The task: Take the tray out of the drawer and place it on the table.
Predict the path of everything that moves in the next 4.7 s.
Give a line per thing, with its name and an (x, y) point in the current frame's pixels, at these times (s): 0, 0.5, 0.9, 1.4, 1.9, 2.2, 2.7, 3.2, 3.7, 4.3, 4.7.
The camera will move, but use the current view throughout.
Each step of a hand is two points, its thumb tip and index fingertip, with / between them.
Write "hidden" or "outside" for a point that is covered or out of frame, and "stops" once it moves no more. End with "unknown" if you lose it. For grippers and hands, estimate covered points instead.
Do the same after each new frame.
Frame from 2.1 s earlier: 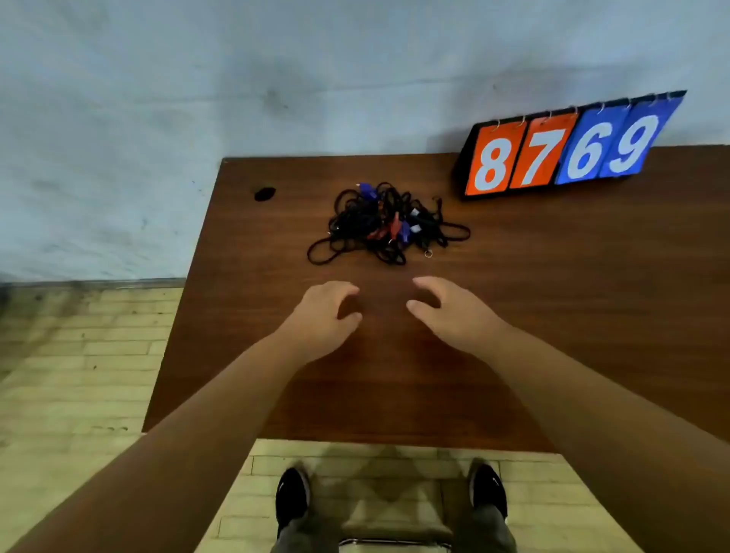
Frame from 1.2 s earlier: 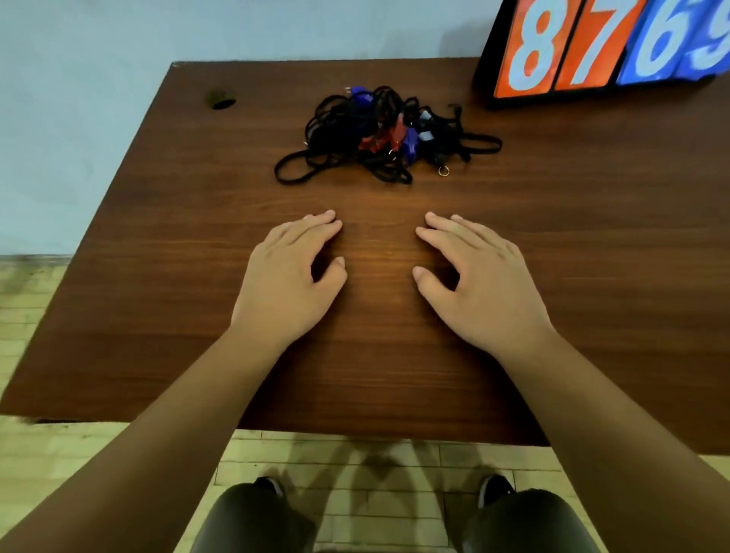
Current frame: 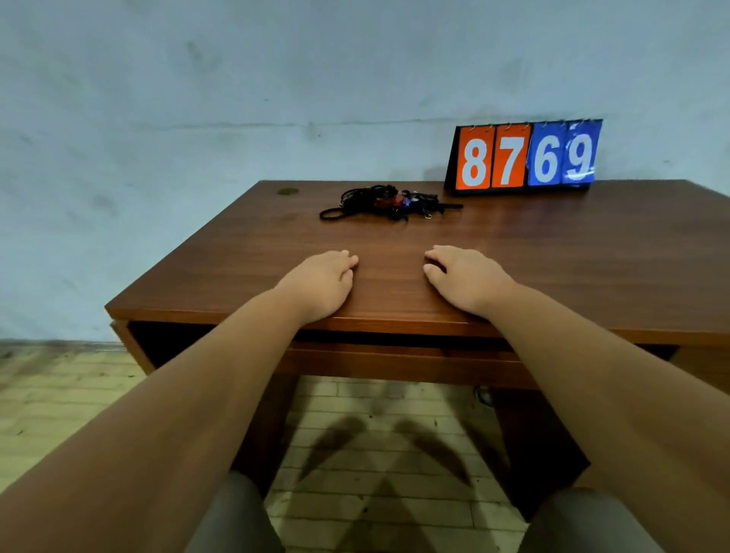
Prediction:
wooden sliding drawer: (399, 360) (399, 360) (399, 360) (401, 360) (402, 383) (402, 407) (395, 447) stops
black plastic tray: hidden hidden hidden hidden hidden (375, 484) (375, 484) (375, 484) (364, 494) (372, 501) (383, 447)
left hand: (349, 267)/(354, 252) (334, 338)/(348, 305) (336, 381)/(343, 336) (335, 399)/(338, 346) (320, 409)/(333, 378) (306, 417)/(325, 424) (274, 456)/(284, 487) (235, 405)/(241, 381) (234, 393)/(240, 402) (230, 377)/(226, 386) (216, 345)/(214, 353)
right hand: (426, 265)/(426, 251) (453, 323)/(438, 309) (437, 393)/(428, 352) (437, 395)/(434, 353) (436, 411)/(431, 380) (453, 413)/(439, 422) (468, 417)/(459, 439) (488, 403)/(520, 372) (496, 393)/(505, 403) (533, 395)/(532, 402) (560, 347)/(559, 352)

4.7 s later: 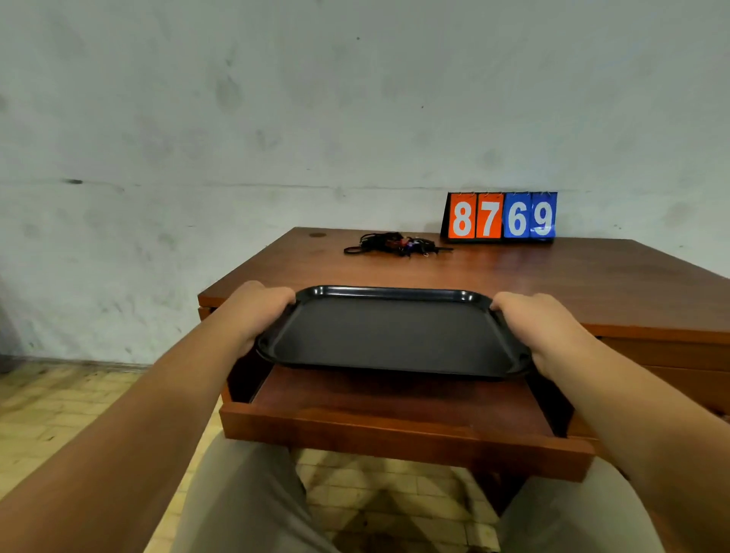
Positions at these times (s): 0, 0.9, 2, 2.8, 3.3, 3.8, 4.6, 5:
wooden sliding drawer: (399, 408) (399, 408) (399, 408) (399, 408) (402, 393) (402, 372) (400, 352) (398, 351)
black plastic tray: (394, 332) (399, 294) (399, 281) stops
left hand: (293, 302)/(288, 312) (312, 278)/(317, 283) (323, 264)/(303, 259) (355, 422)/(379, 408) (342, 417)/(367, 392) (358, 389)/(367, 367) (359, 373)/(368, 337) (364, 375)/(369, 334)
right hand: (495, 305)/(498, 314) (484, 282)/(492, 289) (474, 273)/(478, 269) (438, 421)/(423, 392) (443, 417)/(428, 402) (438, 404)/(432, 375) (429, 386)/(430, 345) (426, 397)/(431, 348)

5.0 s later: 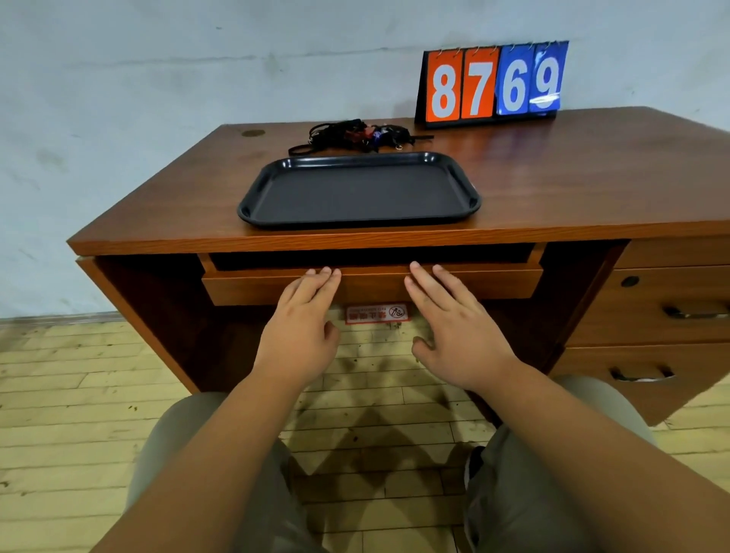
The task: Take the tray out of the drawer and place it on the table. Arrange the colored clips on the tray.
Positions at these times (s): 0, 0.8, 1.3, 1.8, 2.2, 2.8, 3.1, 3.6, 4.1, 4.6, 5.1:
wooden sliding drawer: (373, 282) (331, 283) stops
red whistle-shaped clip: hidden hidden (356, 131) (356, 131) (356, 131) (347, 133) (351, 127) (343, 102) (319, 94) (290, 93) (274, 143)
blue whistle-shaped clip: hidden hidden (377, 132) (377, 132) (377, 132) (375, 134) (374, 133) (387, 116) (384, 97) (367, 106) (316, 146)
left hand: (331, 321)/(331, 267) (359, 235)/(386, 234) (344, 125)/(364, 129) (345, 108)/(358, 108) (347, 123)/(362, 124) (344, 138)/(349, 126) (341, 128)/(349, 121) (350, 100)/(350, 89) (322, 84)/(329, 75) (289, 97)/(305, 75) (272, 148)/(281, 127)
right hand: (413, 338)/(414, 276) (413, 248)/(391, 255) (409, 122)/(393, 131) (393, 108)/(383, 113) (383, 120)/(374, 122) (375, 136)/(371, 123) (376, 137)/(368, 115) (378, 126)/(386, 111) (387, 98)/(390, 101) (362, 97)/(365, 99) (315, 141)/(317, 142)

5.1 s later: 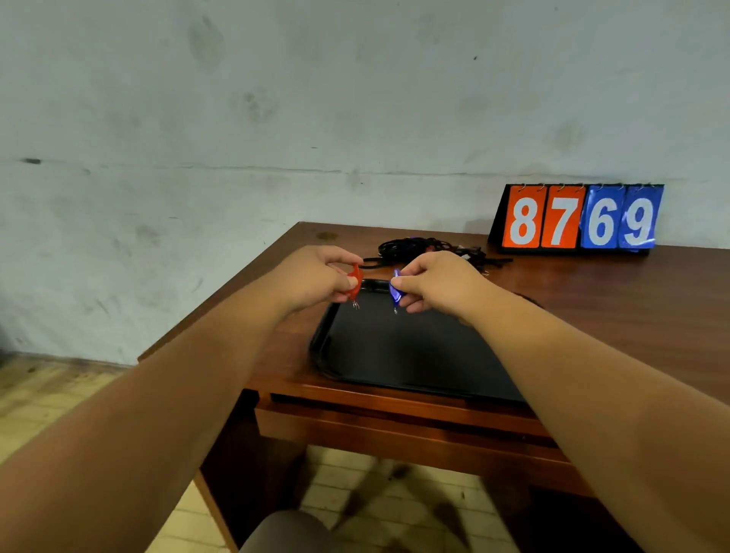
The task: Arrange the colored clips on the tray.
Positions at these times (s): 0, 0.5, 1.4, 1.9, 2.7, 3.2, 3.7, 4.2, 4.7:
red whistle-shaped clip: (355, 282) (356, 296) stops
blue whistle-shaped clip: (396, 287) (373, 300) stops
left hand: (351, 286)/(363, 265) (352, 287)/(357, 277) (358, 286)/(356, 280) (352, 282)/(353, 278) (333, 282)/(341, 273) (354, 288)/(357, 273) (352, 287)/(358, 274) (346, 282)/(348, 266) (409, 246)/(416, 243)
right hand: (395, 282)/(396, 280) (369, 285)/(377, 297) (373, 286)/(377, 294) (381, 280)/(380, 292) (372, 312)/(377, 298) (372, 290)/(376, 304) (362, 293)/(373, 300) (421, 261)/(418, 271) (474, 239)/(464, 245)

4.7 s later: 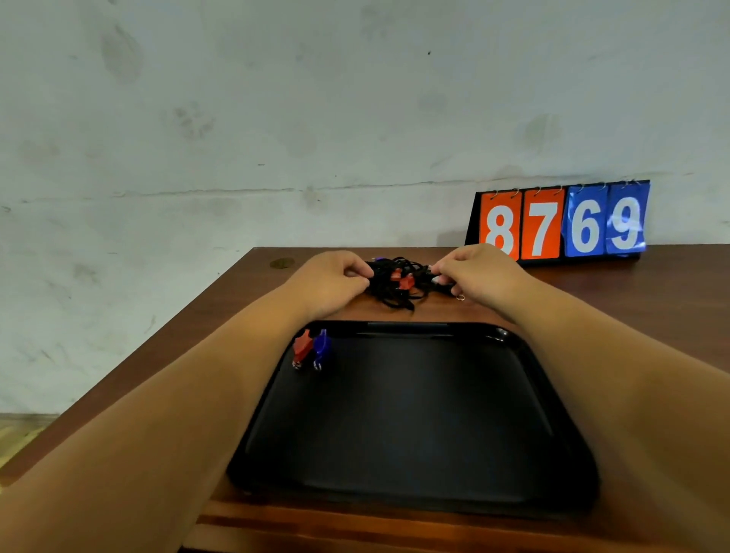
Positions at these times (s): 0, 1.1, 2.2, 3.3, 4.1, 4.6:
red whistle-shaped clip: (406, 282) (413, 265) (408, 263) (345, 284) (343, 335) (346, 341)
black whistle-shaped clip: (446, 284) (441, 286) (448, 272) (411, 294) (364, 339) (364, 344)
left hand: (365, 277)/(374, 273) (409, 270)/(411, 259) (414, 275)/(422, 242) (356, 301)/(356, 260) (353, 360)/(356, 317) (355, 348)/(356, 323)
right hand: (443, 264)/(432, 271) (447, 275)/(439, 268) (438, 272)/(431, 257) (409, 281)/(407, 268) (366, 325)/(363, 322) (367, 329)/(362, 324)

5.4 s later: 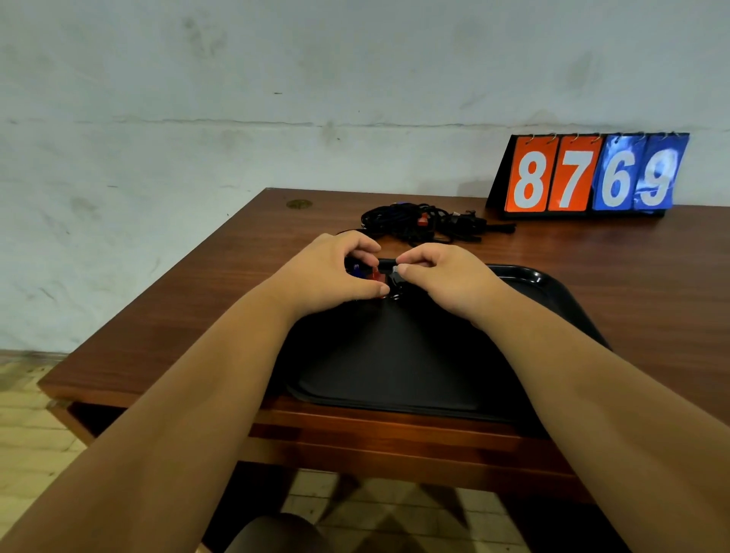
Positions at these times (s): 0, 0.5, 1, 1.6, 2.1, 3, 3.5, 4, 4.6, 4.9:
black whistle-shaped clip: hidden hidden hidden hidden hidden hidden (468, 218) (467, 220) (469, 210) (481, 198)
left hand: (382, 288)/(379, 250) (371, 284)/(378, 248) (378, 285)/(380, 246) (332, 250)/(356, 235) (334, 248)/(355, 237) (368, 221)/(379, 216) (417, 198)/(435, 200) (422, 215)/(423, 208) (438, 202)/(431, 203) (446, 195)/(434, 195)
right hand: (401, 264)/(396, 258) (398, 269)/(393, 261) (397, 267)/(393, 260) (408, 263)/(396, 256) (420, 262)/(402, 255) (488, 229)/(469, 224) (491, 204)/(475, 199) (475, 214)/(462, 206) (477, 212)/(467, 196) (479, 204)/(483, 188)

